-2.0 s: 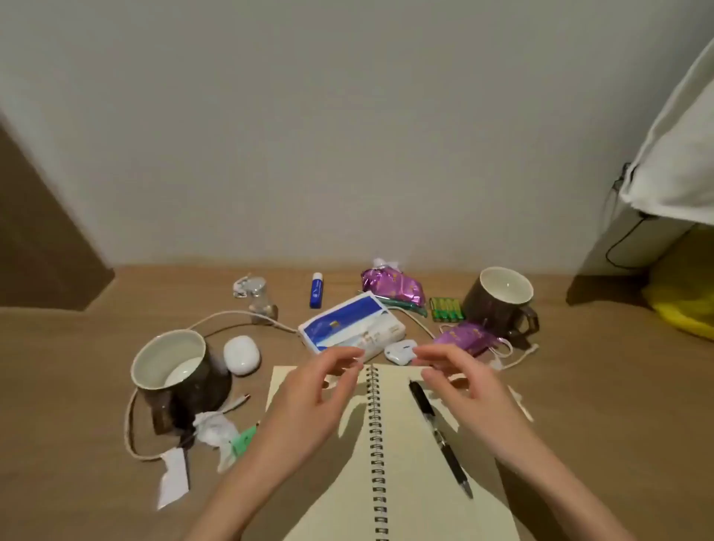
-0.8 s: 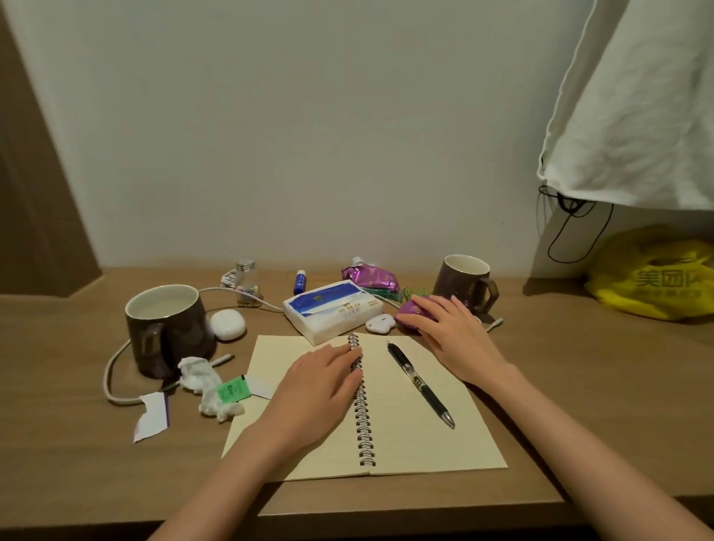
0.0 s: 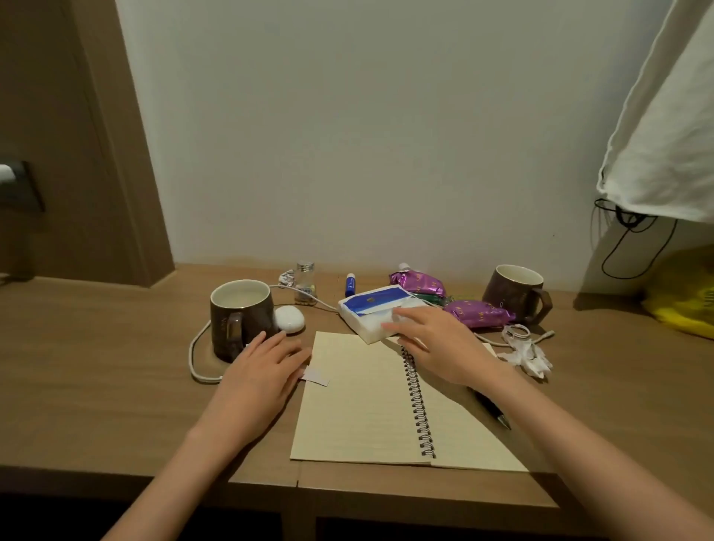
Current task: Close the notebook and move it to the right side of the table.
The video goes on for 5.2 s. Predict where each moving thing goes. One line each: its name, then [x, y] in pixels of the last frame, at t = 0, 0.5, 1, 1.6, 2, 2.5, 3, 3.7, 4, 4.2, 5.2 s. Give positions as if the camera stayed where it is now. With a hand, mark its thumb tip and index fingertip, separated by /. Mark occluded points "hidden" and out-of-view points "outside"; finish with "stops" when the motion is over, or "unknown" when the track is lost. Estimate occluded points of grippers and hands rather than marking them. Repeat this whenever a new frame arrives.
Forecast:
spiral notebook with tan cover: [415, 402] [415, 402] [415, 402] [415, 402] [415, 402] [415, 402] [415, 402] [415, 402] [415, 402] [415, 402] [421, 427]
black pen: [489, 406] [489, 406] [489, 406] [483, 386] [480, 364] [460, 358] [454, 371] [459, 381] stops
purple wrapper with gold print: [479, 313] [479, 313] [461, 315] [478, 316] stops
left hand: [294, 380]/[305, 355] [316, 374]/[334, 365] [327, 365]/[330, 340] [427, 347]/[415, 351] [439, 348]/[435, 341] [438, 344]/[440, 346] [429, 337]/[429, 349] [428, 339]/[426, 345] [422, 334]/[424, 329] [398, 352]/[405, 337] [335, 441]/[314, 366]
right hand: [399, 335]/[384, 321] [368, 324]/[359, 310] [442, 313]/[438, 305] [468, 364]/[467, 361] [470, 338]/[465, 334] [452, 332]/[448, 327] [442, 346]/[447, 335] [445, 361]/[456, 342] [448, 356]/[451, 335] [451, 360]/[452, 341] [465, 375]/[456, 383]

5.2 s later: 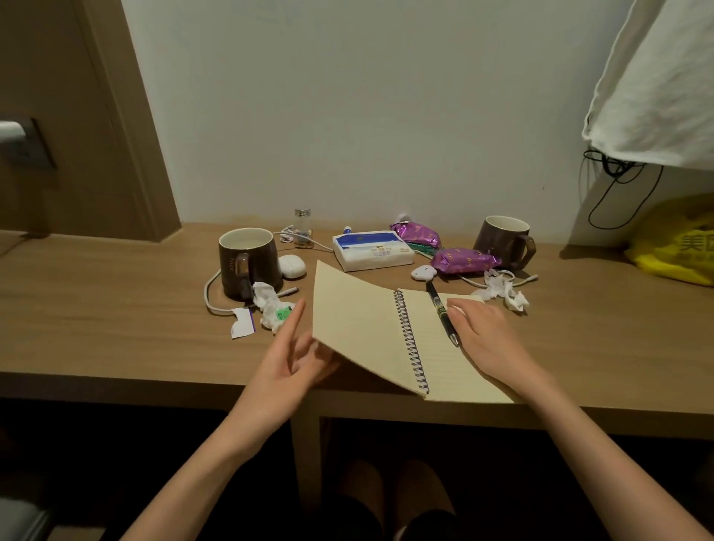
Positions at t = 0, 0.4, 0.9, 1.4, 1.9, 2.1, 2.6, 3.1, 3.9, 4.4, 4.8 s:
spiral notebook with tan cover: [408, 340] [413, 338] [400, 327] [388, 329] [391, 336] [387, 337] [399, 337] [445, 301] [620, 308] [604, 305] [607, 295]
black pen: [443, 313] [443, 313] [443, 313] [443, 313] [443, 313] [389, 279] [382, 269] [433, 214] [589, 254] [572, 262] [577, 257]
left hand: [334, 343]/[314, 290] [396, 326]/[405, 329] [401, 323]/[413, 260] [409, 376]/[414, 318] [388, 329]/[391, 313] [385, 323]/[383, 295] [409, 322]/[391, 286] [464, 291]/[435, 227] [605, 306]/[584, 278] [622, 339]/[580, 290] [615, 339]/[576, 283]
right hand: [451, 306]/[443, 316] [468, 296]/[458, 291] [455, 294]/[447, 280] [463, 302]/[449, 285] [431, 316]/[431, 286] [406, 333]/[417, 289] [418, 325]/[431, 296] [479, 286]/[490, 263] [662, 295]/[667, 285] [636, 292]/[636, 291] [615, 303]/[610, 285]

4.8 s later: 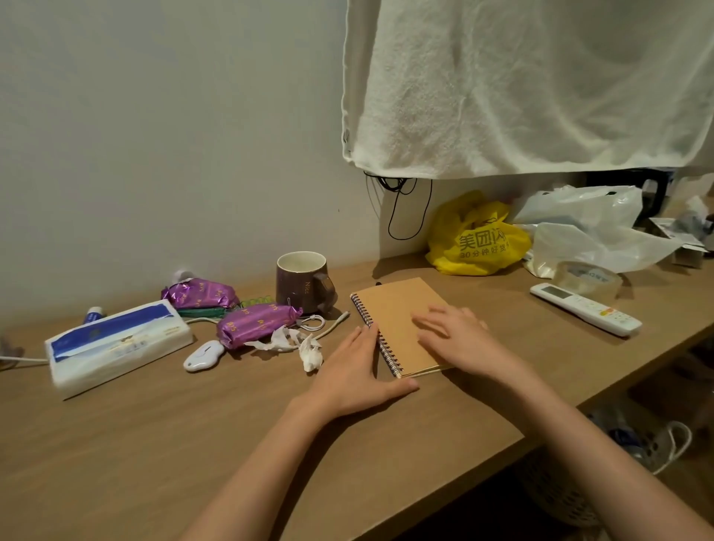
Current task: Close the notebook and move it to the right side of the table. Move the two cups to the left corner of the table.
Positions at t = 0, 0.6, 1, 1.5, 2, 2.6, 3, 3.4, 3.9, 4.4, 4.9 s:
spiral notebook with tan cover: [407, 323] [401, 298] [393, 285] [398, 289] [398, 289] [398, 289] [398, 289] [398, 289] hidden hidden hidden
black pen: [378, 283] [371, 268] hidden hidden hidden hidden hidden hidden hidden hidden hidden
brown mug: [302, 282] [302, 282] [302, 282] [302, 282] [302, 282] [288, 243] [127, 243] outside outside outside outside
left hand: [419, 381]/[380, 317] [386, 360]/[377, 327] [384, 356]/[378, 327] [348, 341]/[356, 319] [210, 406]/[219, 385] [209, 383]/[178, 325] [88, 313]/[12, 214] outside outside outside outside
right hand: [416, 330]/[411, 307] [411, 329]/[401, 313] [391, 316]/[392, 299] [391, 309]/[383, 293] [320, 281]/[324, 288] [310, 236]/[304, 246] [181, 223]/[170, 249] outside outside outside outside

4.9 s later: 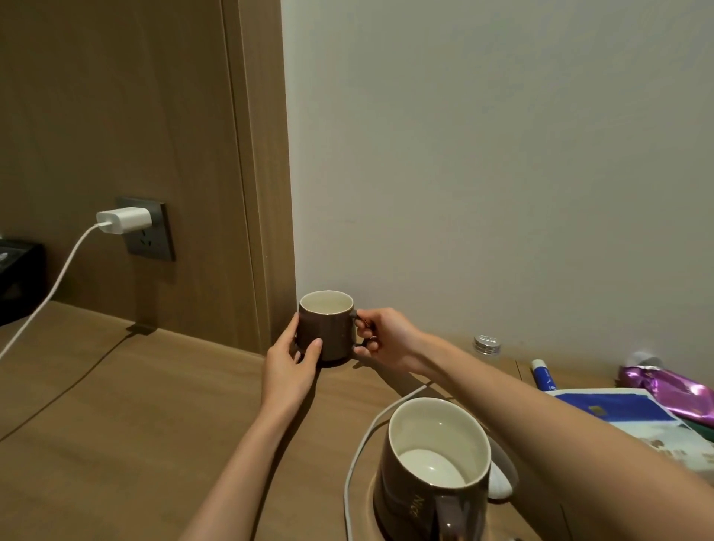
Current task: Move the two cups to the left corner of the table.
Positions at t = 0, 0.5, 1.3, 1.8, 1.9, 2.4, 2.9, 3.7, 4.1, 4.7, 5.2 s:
brown mug: [327, 327] [323, 316] stops
brown mug: [435, 471] [435, 471] [435, 471] [419, 467] [420, 467] [425, 452] [405, 408] [303, 354] [301, 351] [295, 343] [297, 343]
left hand: [318, 341]/[296, 310] [316, 342]/[304, 316] [339, 330]/[336, 307] [394, 422]/[413, 402] [394, 426]/[422, 422] [450, 519]/[406, 408] [429, 473]/[375, 375] [307, 373]/[268, 330] [302, 370]/[269, 326] [296, 359]/[260, 323] [308, 357]/[279, 310]
right hand: [357, 315]/[364, 328] [350, 303]/[352, 316] [391, 299]/[388, 295] outside/[428, 488] [417, 540]/[438, 491] [488, 498]/[498, 471] [474, 442]/[470, 462] [330, 346]/[325, 358] [326, 341]/[321, 351] [321, 335]/[316, 341] [381, 341]/[375, 326]

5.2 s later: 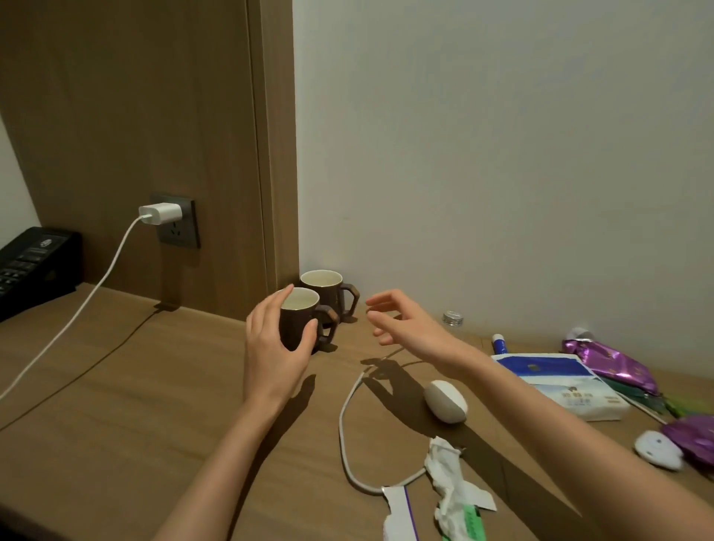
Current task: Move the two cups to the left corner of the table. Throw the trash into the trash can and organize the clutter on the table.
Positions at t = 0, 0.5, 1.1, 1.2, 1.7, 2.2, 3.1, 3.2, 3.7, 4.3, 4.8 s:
blue and white tissue pack: [563, 385] [563, 385] [560, 394] [575, 374] outside [713, 355] outside outside [706, 362] [619, 366] [607, 366]
shiny purple foil wrapper: [611, 365] [611, 365] [611, 365] [611, 365] [611, 365] [671, 380] outside stops
purple wrapper with gold print: [694, 437] [694, 437] [694, 437] [694, 437] [694, 437] [694, 437] [694, 437] [694, 437] outside outside outside
small white scrap: [580, 334] [580, 334] [580, 334] [580, 334] [580, 334] [580, 334] [580, 334] [580, 334] [580, 334] [580, 334] [569, 355]
pack of green batteries: [683, 407] [683, 407] [683, 407] [683, 407] [683, 407] [683, 407] [683, 407] [683, 407] [683, 410] [690, 428] [688, 427]
white mini box cutter: [658, 450] [658, 450] [658, 450] [658, 450] [658, 450] [658, 450] [658, 450] [658, 450] [669, 481] [702, 511] [702, 511]
long green plastic tool: [636, 394] [636, 394] [636, 394] [636, 394] [636, 394] hidden hidden hidden hidden [641, 469] [602, 443]
left hand: [312, 321]/[290, 285] [458, 361]/[470, 333] [526, 359]/[526, 328] [525, 339]/[523, 308] [634, 352]/[622, 320] [671, 388]/[640, 361] [678, 381]/[663, 370] [702, 404]/[691, 383] [691, 426]/[697, 405] [684, 441]/[699, 429] [663, 382]/[657, 378]
right hand: [368, 309]/[364, 299] [550, 386]/[534, 368] [569, 409]/[565, 392] [591, 396]/[588, 382] outside outside outside outside outside [645, 372]/[623, 363] [649, 358]/[626, 348]

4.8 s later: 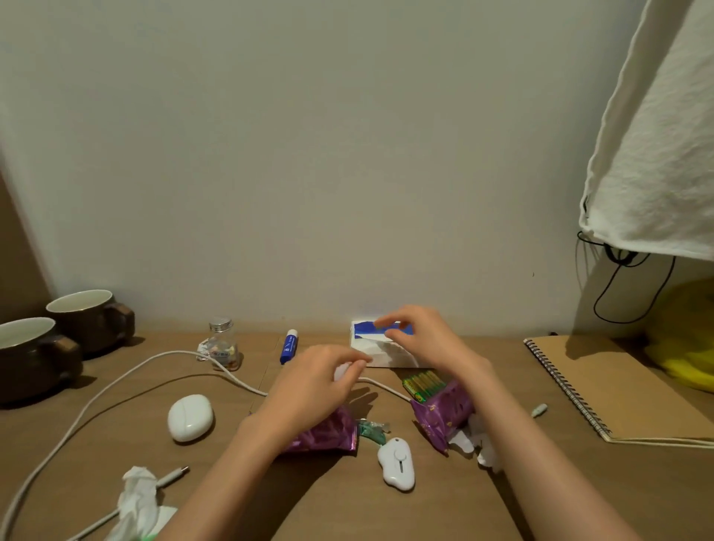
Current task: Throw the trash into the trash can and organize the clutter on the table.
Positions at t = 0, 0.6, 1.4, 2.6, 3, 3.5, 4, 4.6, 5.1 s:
shiny purple foil wrapper: [320, 433] [302, 435] [135, 380] outside outside hidden hidden hidden hidden
small white scrap: [344, 351] [326, 371] [278, 344] outside hidden hidden hidden hidden hidden
crumpled white tissue: [138, 504] [138, 504] [138, 504] [138, 504] [138, 504] [138, 504] [138, 504] [122, 528] [111, 492]
left hand: [366, 355]/[375, 350] [316, 470]/[313, 392] [201, 377]/[190, 342] outside outside outside outside outside outside
right hand: [387, 331]/[374, 324] [330, 366]/[321, 351] [315, 339]/[307, 330] outside outside outside outside outside outside

